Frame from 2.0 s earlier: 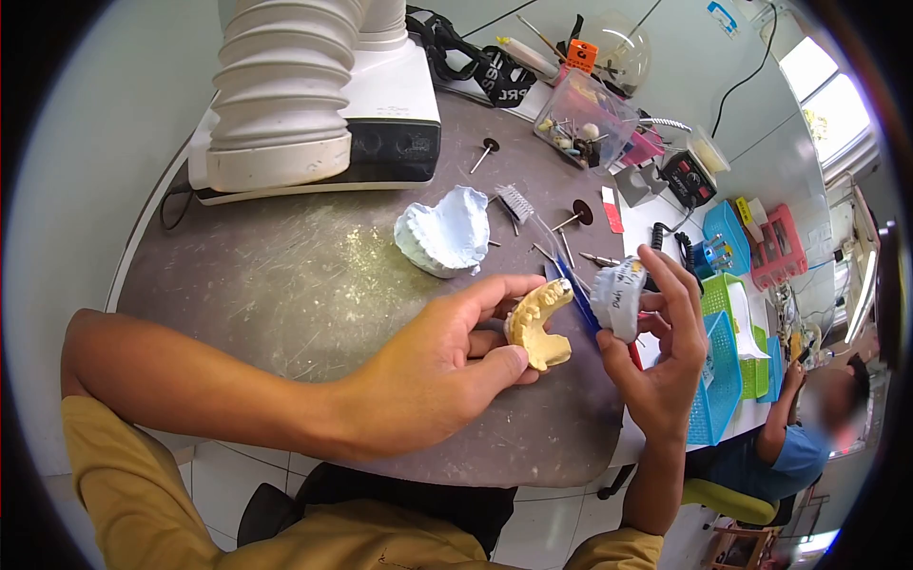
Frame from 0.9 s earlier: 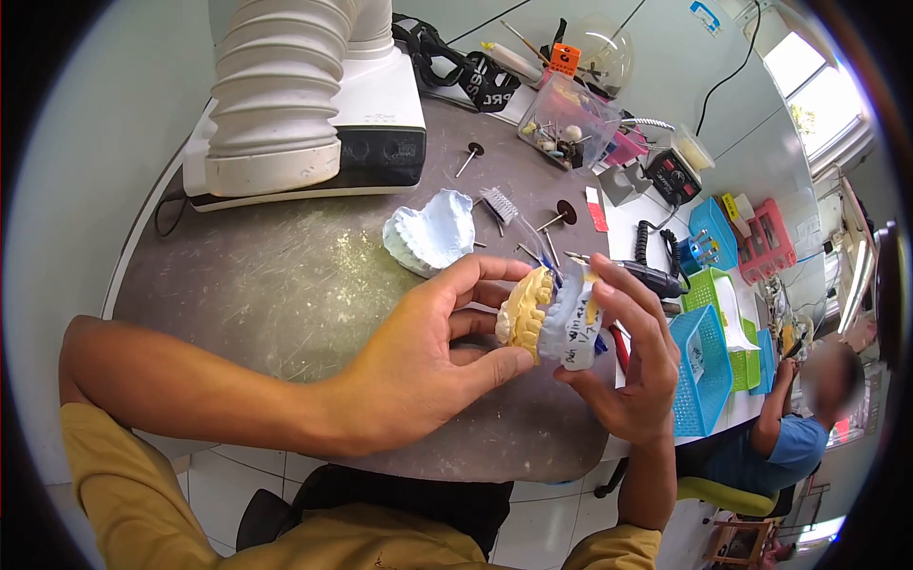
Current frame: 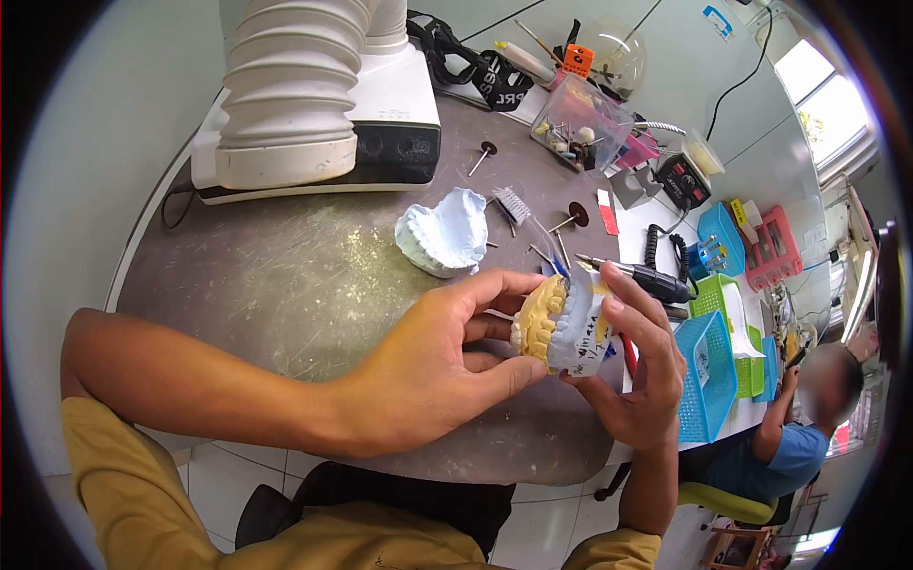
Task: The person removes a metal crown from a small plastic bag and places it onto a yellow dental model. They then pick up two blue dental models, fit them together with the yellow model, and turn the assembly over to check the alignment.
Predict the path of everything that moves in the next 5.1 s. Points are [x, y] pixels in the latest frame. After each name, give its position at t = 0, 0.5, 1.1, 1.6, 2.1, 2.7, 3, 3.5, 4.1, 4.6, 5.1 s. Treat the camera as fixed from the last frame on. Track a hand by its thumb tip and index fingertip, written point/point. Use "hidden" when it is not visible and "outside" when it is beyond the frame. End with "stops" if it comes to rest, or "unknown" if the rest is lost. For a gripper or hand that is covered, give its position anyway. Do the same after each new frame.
yellow dental model: [538, 322] [528, 333] [525, 324] [535, 318] [522, 331] [513, 336] [507, 336] [489, 320] [500, 351] stops
blue dental model with labeled white base: [581, 323] [600, 318] [589, 314] [577, 318] [577, 320] [577, 319] [577, 319] [577, 319] [563, 308] [602, 237] [563, 254]
plain light blue dental model: [442, 234] [442, 234] [442, 234] [442, 234] [442, 234] [442, 234] [442, 234] [450, 228] [472, 241] [534, 232] [519, 252]
left hand: [545, 374]/[554, 287] [539, 375]/[547, 285] [526, 373]/[539, 279] [542, 377]/[553, 271] [522, 376]/[517, 281] [528, 383]/[501, 292] [466, 346]/[468, 255] [427, 272]/[421, 201] [453, 272]/[464, 205] [517, 233]/[518, 188] [523, 261]/[528, 208]
right hand: [556, 369]/[596, 296] [565, 365]/[615, 294] [579, 358]/[615, 290] [568, 360]/[594, 304] [585, 352]/[595, 279] [535, 336]/[548, 294] [509, 325]/[525, 312] [470, 372]/[473, 351] [569, 351]/[580, 291] [602, 291]/[631, 208] [569, 306]/[587, 231]

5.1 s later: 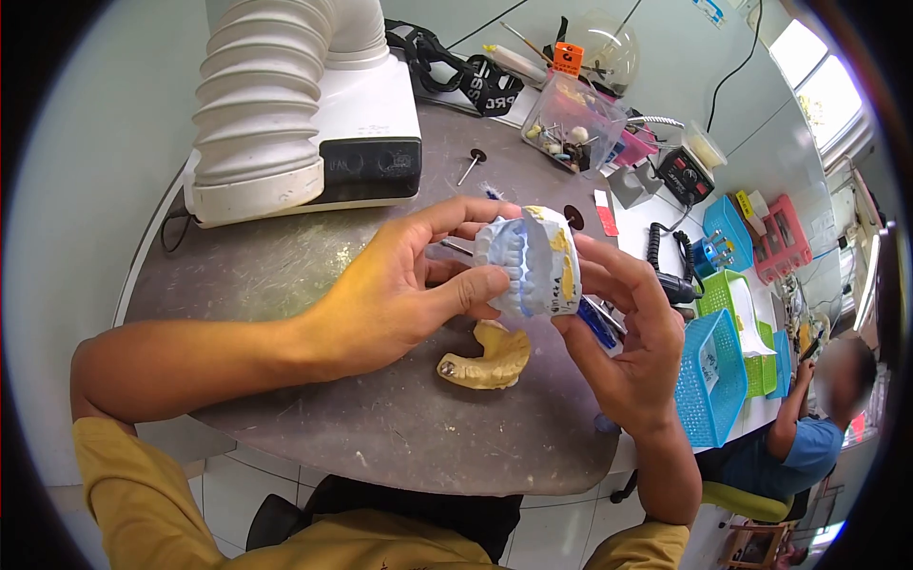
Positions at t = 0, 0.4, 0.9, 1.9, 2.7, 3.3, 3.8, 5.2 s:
blue dental model with labeled white base: [551, 262] [555, 265] [562, 268] [549, 275] [556, 293] [561, 298] [579, 311] [521, 330]
left hand: [506, 273]/[514, 216] [510, 285]/[511, 219] [505, 327]/[514, 212] [496, 235]/[515, 268] [500, 296]/[519, 208] [503, 322]/[511, 189] [506, 353]/[518, 198] [478, 348]/[533, 215]
right hand: [561, 315]/[575, 237] [559, 318]/[576, 246] [554, 323]/[585, 243] [530, 333]/[575, 207] [531, 326]/[566, 278] [527, 344]/[577, 286] [538, 341]/[585, 326] [547, 353]/[635, 197]

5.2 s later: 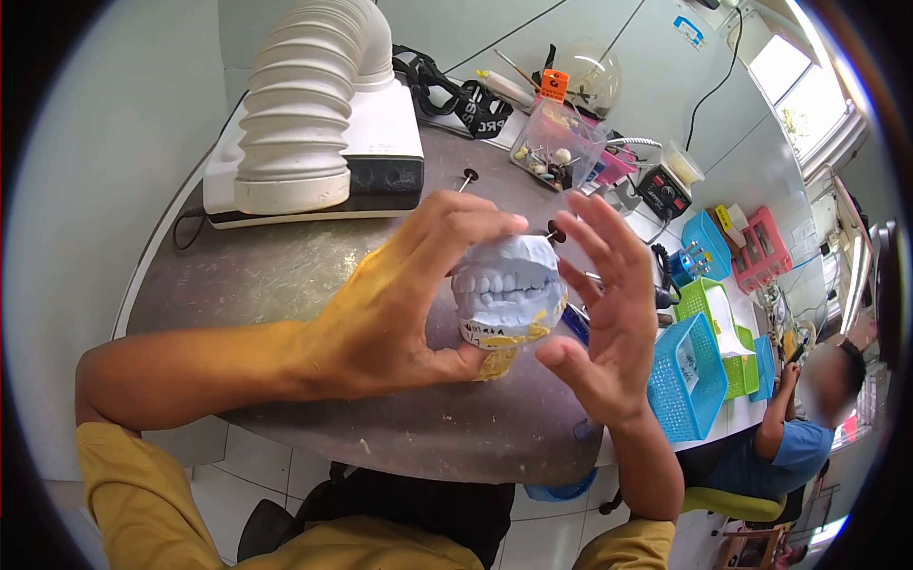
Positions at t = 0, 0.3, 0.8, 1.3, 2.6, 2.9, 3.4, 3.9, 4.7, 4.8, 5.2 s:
blue dental model with labeled white base: [511, 318] [514, 315] [530, 284] [501, 267] [492, 280] [496, 282] [504, 288] [494, 296] [497, 299] [500, 299] [505, 303]
plain light blue dental model: [506, 265] [518, 265] [551, 241] [550, 252] [540, 279] [546, 286] [552, 290] [542, 289] [540, 276] stops
left hand: [473, 340]/[520, 222] [474, 333]/[532, 237] [475, 305]/[465, 204] [489, 257]/[481, 220] [483, 248]/[486, 219] [487, 264]/[485, 219] [504, 299]/[499, 224] [490, 285]/[491, 244] [491, 293]/[485, 258] [492, 295]/[486, 258] [495, 294]/[493, 259]
right hand: [533, 337]/[605, 206] [505, 354]/[541, 223] [506, 330]/[580, 218] [522, 322]/[587, 231] [512, 343]/[566, 242] [507, 352]/[570, 244] [517, 363]/[569, 258] [521, 363]/[552, 242] [561, 308]/[557, 215] [568, 303]/[560, 213] [581, 297]/[554, 216]

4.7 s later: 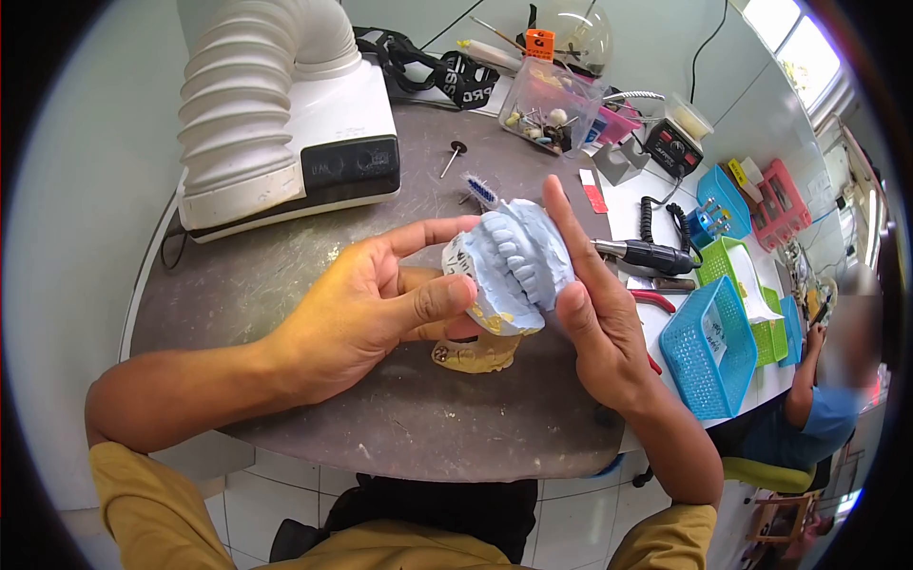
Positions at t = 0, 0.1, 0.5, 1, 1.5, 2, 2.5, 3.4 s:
blue dental model with labeled white base: [488, 282] [491, 283] [496, 286] [500, 292] [499, 291] [490, 283] [500, 302] [490, 324]
plain light blue dental model: [535, 251] [535, 250] [537, 254] [540, 254] [540, 253] [533, 250] [536, 257] [510, 274]
left hand: [474, 278]/[476, 236] [475, 281]/[477, 236] [479, 279]/[484, 237] [483, 289]/[487, 234] [484, 289]/[486, 232] [472, 277]/[473, 218] [488, 307]/[463, 244] [454, 326]/[530, 225]
right hand: [560, 287]/[548, 178] [568, 281]/[551, 175] [583, 273]/[544, 179] [588, 290]/[540, 185] [582, 297]/[542, 186] [542, 313]/[549, 183] [496, 344]/[536, 189] [497, 347]/[529, 225]

